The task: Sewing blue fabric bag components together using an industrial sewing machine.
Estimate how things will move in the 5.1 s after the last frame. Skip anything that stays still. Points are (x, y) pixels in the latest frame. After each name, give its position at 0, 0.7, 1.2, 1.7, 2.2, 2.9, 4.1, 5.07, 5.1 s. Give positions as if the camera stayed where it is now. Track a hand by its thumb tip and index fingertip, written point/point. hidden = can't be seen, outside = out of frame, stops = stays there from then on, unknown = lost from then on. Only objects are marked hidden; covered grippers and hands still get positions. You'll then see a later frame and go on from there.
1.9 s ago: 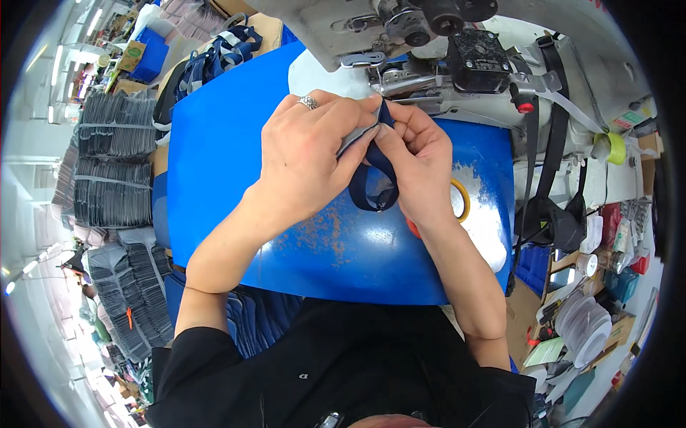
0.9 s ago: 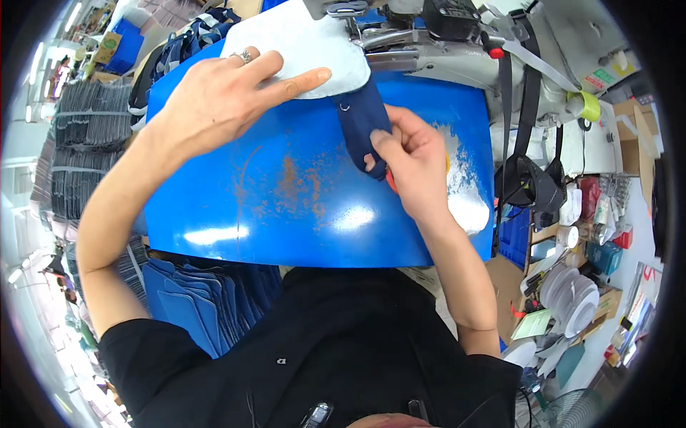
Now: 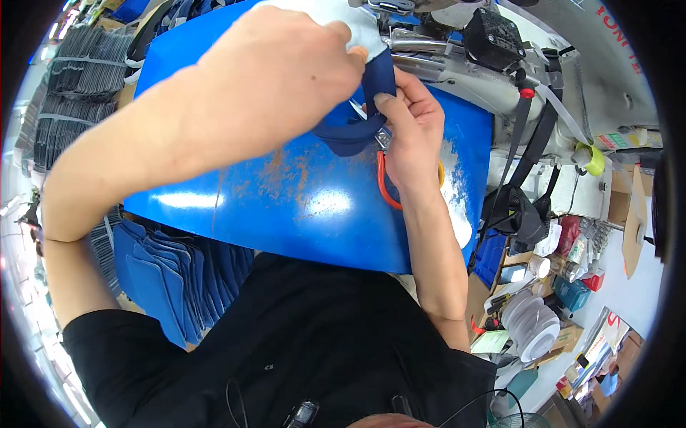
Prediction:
grey and navy bag panel with side strip: (359, 48) (323, 111) (318, 110) (336, 67) (329, 67) (349, 187) (335, 62) (336, 82) (338, 78)
left hand: (309, 74)/(362, 51) (287, 177)/(329, 139) (273, 174)/(345, 159) (283, 93)/(356, 80) (300, 43)/(358, 34) (385, 107)/(387, 75) (319, 141)/(388, 109) (295, 126)/(369, 109) (296, 127)/(369, 109)
right hand: (377, 98)/(374, 69) (375, 181)/(373, 135) (374, 194)/(371, 163) (373, 131)/(367, 99) (370, 89)/(367, 59) (381, 96)/(380, 72) (372, 112)/(364, 91) (370, 131)/(371, 90) (370, 134)/(371, 93)

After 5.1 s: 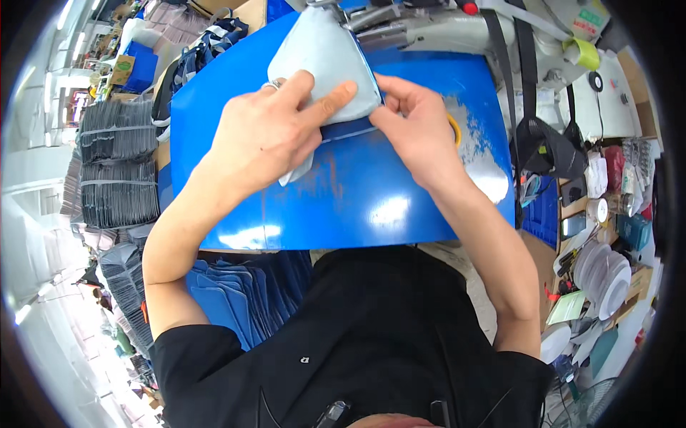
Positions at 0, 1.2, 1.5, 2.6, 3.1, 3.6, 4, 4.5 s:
grey and navy bag panel with side strip: (322, 73) (299, 111) (302, 113) (325, 123) (328, 123) (323, 106) (302, 107) (278, 90)
left hand: (302, 124)/(353, 86) (310, 62)/(335, 33) (318, 63)/(334, 33) (342, 63)/(344, 39) (345, 78)/(354, 45) (256, 135)/(242, 124) (239, 130)/(227, 114) (200, 112)/(184, 96)
right hand: (370, 110)/(358, 76) (350, 58)/(350, 54) (351, 58)/(349, 54) (363, 92)/(364, 74) (366, 68)/(350, 61) (458, 23)/(444, 33) (377, 113)/(371, 104) (370, 85)/(360, 80)

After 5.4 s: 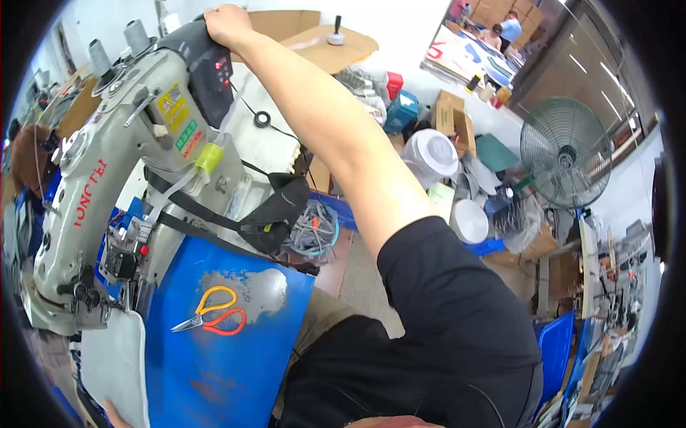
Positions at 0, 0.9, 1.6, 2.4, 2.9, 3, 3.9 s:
grey and navy bag panel with side strip: hidden hidden (193, 403) (223, 399) (233, 399) (231, 401) (218, 394)
scissors with red and yellow handles: (211, 315) (233, 311) (218, 330) (216, 295) stops
right hand: (206, 11)/(212, 21) (255, 317)/(229, 298) (225, 334)/(204, 305) (244, 354)/(237, 347) (244, 344)/(225, 336) (245, 347)/(223, 341) (265, 372)/(258, 381)

